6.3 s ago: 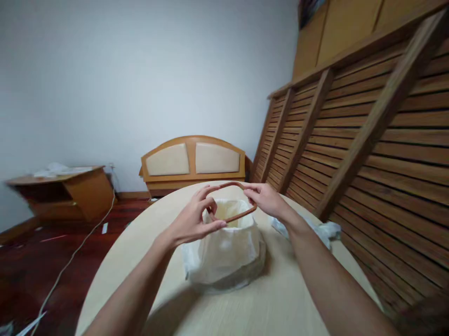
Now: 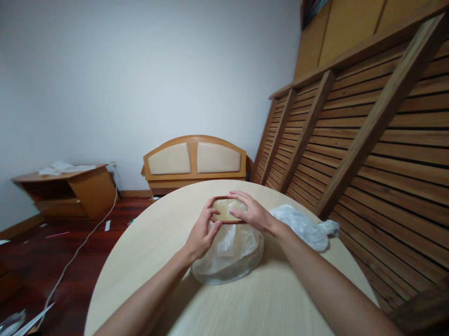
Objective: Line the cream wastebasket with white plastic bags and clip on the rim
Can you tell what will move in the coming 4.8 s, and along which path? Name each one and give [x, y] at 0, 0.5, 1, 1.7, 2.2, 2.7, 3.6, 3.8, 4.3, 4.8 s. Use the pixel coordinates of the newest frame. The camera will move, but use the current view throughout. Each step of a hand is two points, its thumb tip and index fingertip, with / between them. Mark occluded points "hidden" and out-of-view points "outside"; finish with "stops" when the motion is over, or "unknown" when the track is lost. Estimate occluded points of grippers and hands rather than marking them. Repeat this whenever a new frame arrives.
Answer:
brown rectangular rim: [230, 209] [231, 209] [231, 208] [231, 207] [231, 207] [231, 207] [228, 197] stops
cream wastebasket: [229, 231] [231, 230] [232, 229] [232, 227] [232, 227] [232, 227] [230, 214] stops
white plastic liner bag: [227, 247] [228, 247] [232, 243] [233, 242] [233, 243] [232, 238] [229, 224] stops
left hand: [221, 221]/[222, 215] [225, 236]/[210, 206] [222, 257]/[222, 226] [210, 249]/[204, 220] [208, 261]/[205, 257] [238, 272]/[240, 272] [224, 243]/[226, 246] [221, 244]/[223, 243] [221, 237]/[221, 236] [220, 250]/[231, 240]
right hand: [228, 213]/[226, 196] [237, 240]/[246, 198] [251, 262]/[240, 225] [270, 260]/[255, 228] [266, 244]/[269, 236] [269, 234]/[268, 224] [259, 243]/[251, 231] [257, 247]/[254, 236] [262, 232]/[256, 229] [266, 227]/[263, 228]

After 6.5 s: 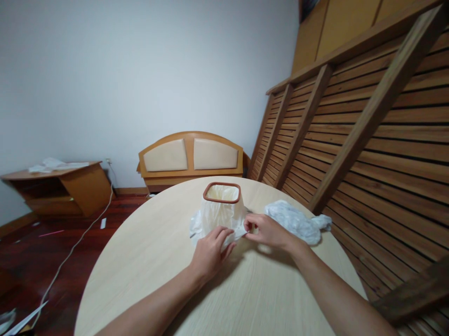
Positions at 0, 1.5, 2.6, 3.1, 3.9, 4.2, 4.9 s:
white plastic liner bag: [220, 220] [219, 222] [223, 223] [223, 224] [224, 232] stops
left hand: [232, 242]/[233, 236] [230, 256]/[231, 250] [216, 234]/[198, 209] [217, 200]/[198, 177] unknown
right hand: [248, 234]/[248, 234] [248, 235]/[248, 235] [238, 236]/[241, 205] [222, 201]/[242, 175] [229, 239]/[226, 215] [233, 230]/[240, 189] [227, 228]/[228, 203]

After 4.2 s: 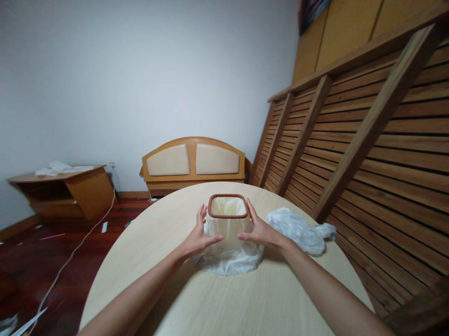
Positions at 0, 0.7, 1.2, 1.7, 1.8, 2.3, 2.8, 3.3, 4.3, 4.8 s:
white plastic liner bag: [229, 241] [228, 240] [229, 235] [229, 234] [229, 234] [228, 227] [226, 227] [220, 227] [223, 227] [222, 223]
left hand: [223, 236]/[204, 203] [226, 233]/[217, 210] [224, 246]/[221, 221] [215, 255]/[213, 219] [212, 258]/[209, 218] [208, 239]/[208, 219] [215, 239]/[205, 212] [217, 245]/[219, 220] [202, 240]/[200, 234] [211, 235]/[213, 231]
right hand: [237, 238]/[244, 197] [231, 236]/[232, 210] [236, 249]/[231, 225] [244, 246]/[238, 224] [247, 252]/[240, 222] [246, 236]/[244, 227] [238, 229]/[241, 200] [220, 228]/[224, 211] [255, 227]/[252, 226] [242, 236]/[234, 225]

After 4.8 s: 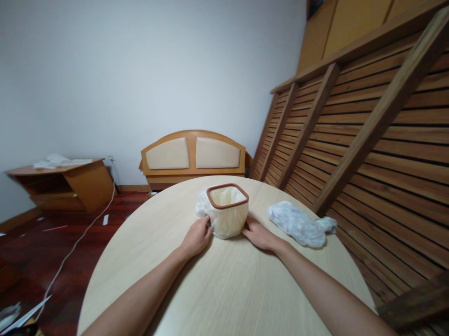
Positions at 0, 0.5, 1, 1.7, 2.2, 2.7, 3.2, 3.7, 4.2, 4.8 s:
brown rectangular rim: [227, 196] [227, 195] [226, 195] [244, 174] [263, 167] [271, 174] stops
cream wastebasket: [228, 213] [228, 212] [225, 212] [243, 191] [260, 182] [267, 187] stops
white plastic liner bag: [222, 216] [221, 216] [219, 216] [238, 196] [256, 186] [260, 189] stops
left hand: [211, 228]/[213, 224] [204, 227]/[202, 229] [210, 234]/[206, 226] [209, 233]/[206, 226] [209, 232]/[206, 222] [212, 233]/[210, 223] [216, 236]/[214, 223] [225, 242]/[222, 226] [225, 244]/[223, 227] unknown
right hand: [243, 229]/[235, 218] [248, 215]/[248, 196] [230, 207]/[230, 203] [244, 181]/[247, 180] [263, 174]/[266, 174] [274, 180]/[276, 180] [262, 187]/[263, 181] [229, 243]/[230, 223] unknown

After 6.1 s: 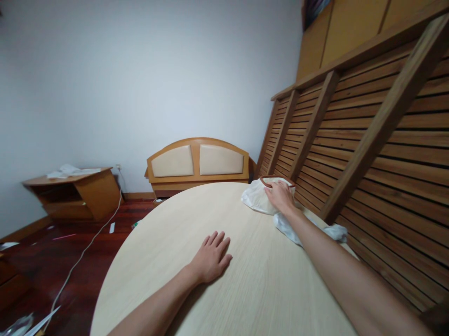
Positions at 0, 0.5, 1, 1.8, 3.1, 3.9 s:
brown rectangular rim: [276, 182] [242, 194] [226, 212] [240, 230] [235, 227] [241, 229]
cream wastebasket: [270, 196] [237, 211] [227, 234] [227, 228] stops
white plastic liner bag: [262, 198] [230, 216] [220, 238] [216, 221] stops
left hand: [231, 255]/[230, 239] [230, 241]/[211, 214] [231, 243]/[206, 213] [233, 249]/[217, 219] [228, 245]/[215, 217] [228, 246]/[215, 217]
right hand: [266, 188]/[265, 185] [236, 204]/[234, 202] [216, 228]/[217, 233] [226, 242]/[230, 197] [224, 233]/[229, 196] [227, 233]/[228, 198]

